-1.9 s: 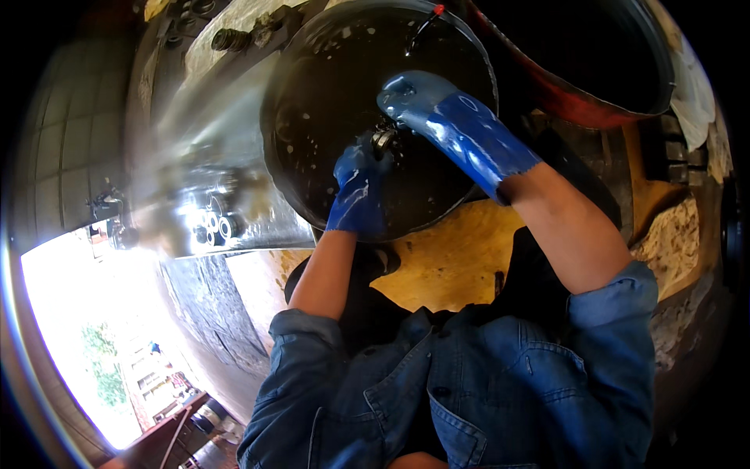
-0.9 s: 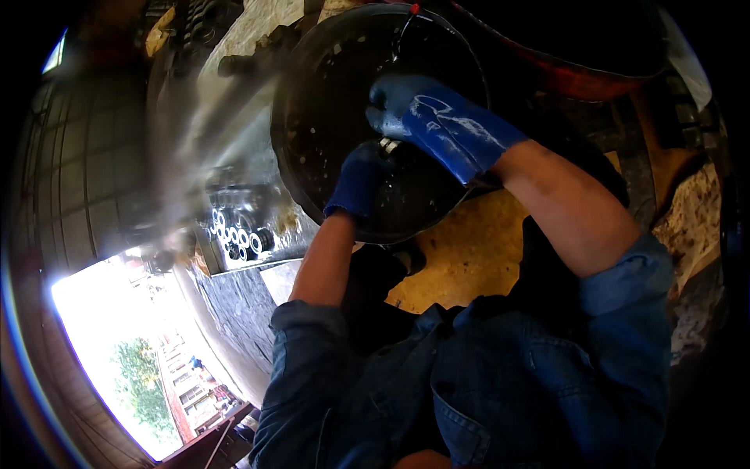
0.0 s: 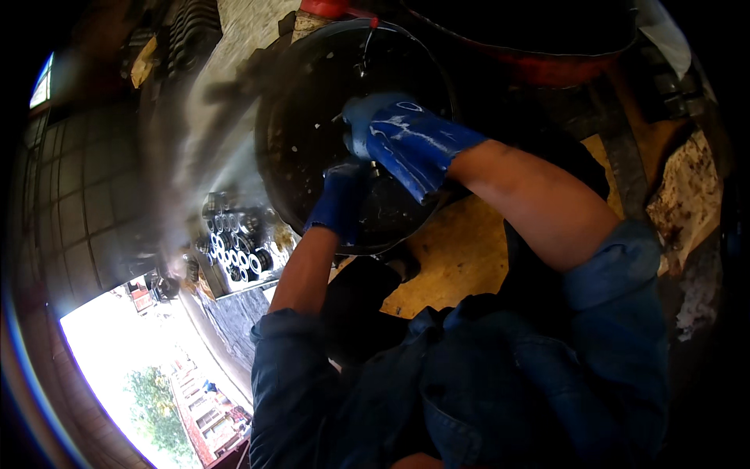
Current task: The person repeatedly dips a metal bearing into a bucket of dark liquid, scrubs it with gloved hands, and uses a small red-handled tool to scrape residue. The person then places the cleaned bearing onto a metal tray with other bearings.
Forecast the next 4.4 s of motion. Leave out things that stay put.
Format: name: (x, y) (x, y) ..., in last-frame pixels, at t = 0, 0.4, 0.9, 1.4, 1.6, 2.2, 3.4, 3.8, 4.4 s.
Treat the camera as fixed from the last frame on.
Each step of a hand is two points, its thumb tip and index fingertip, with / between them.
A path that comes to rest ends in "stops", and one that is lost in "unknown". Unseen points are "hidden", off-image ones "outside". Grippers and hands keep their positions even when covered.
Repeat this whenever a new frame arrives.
right hand: (352, 137)/(360, 121) (358, 147)/(359, 128) (357, 145)/(362, 129) (362, 140)/(360, 124) (364, 150)/(360, 134) (366, 141)/(361, 123) (366, 141)/(358, 124) stops

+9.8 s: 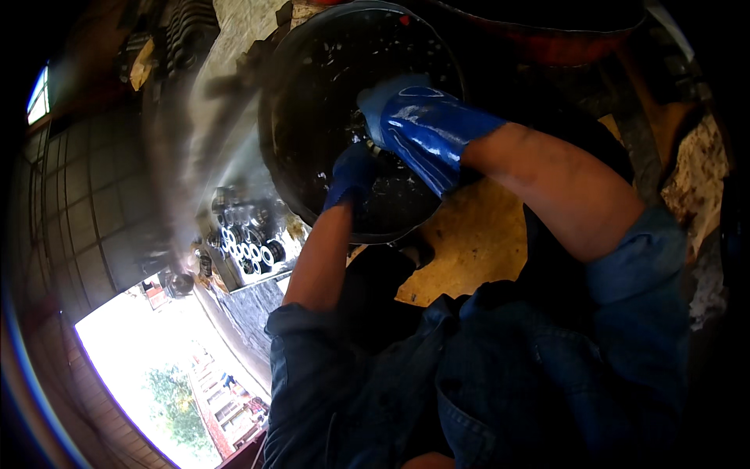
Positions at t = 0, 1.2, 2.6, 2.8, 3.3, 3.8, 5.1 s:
small brush with red-tipped handle: (400, 29) (400, 29) (400, 29) (400, 29) (400, 29) (400, 29) (420, 48)
left hand: (383, 155)/(375, 149) (383, 158)/(375, 149) (363, 165)/(371, 157) (367, 162)/(364, 148) (383, 160)/(381, 150) (386, 159)/(375, 143) (390, 168)/(383, 160)
right hand: (382, 130)/(374, 116) (379, 129)/(372, 116) (364, 135)/(367, 110) (363, 137)/(362, 106) (352, 146)/(367, 111) (339, 158)/(349, 123) (402, 35)/(388, 24)

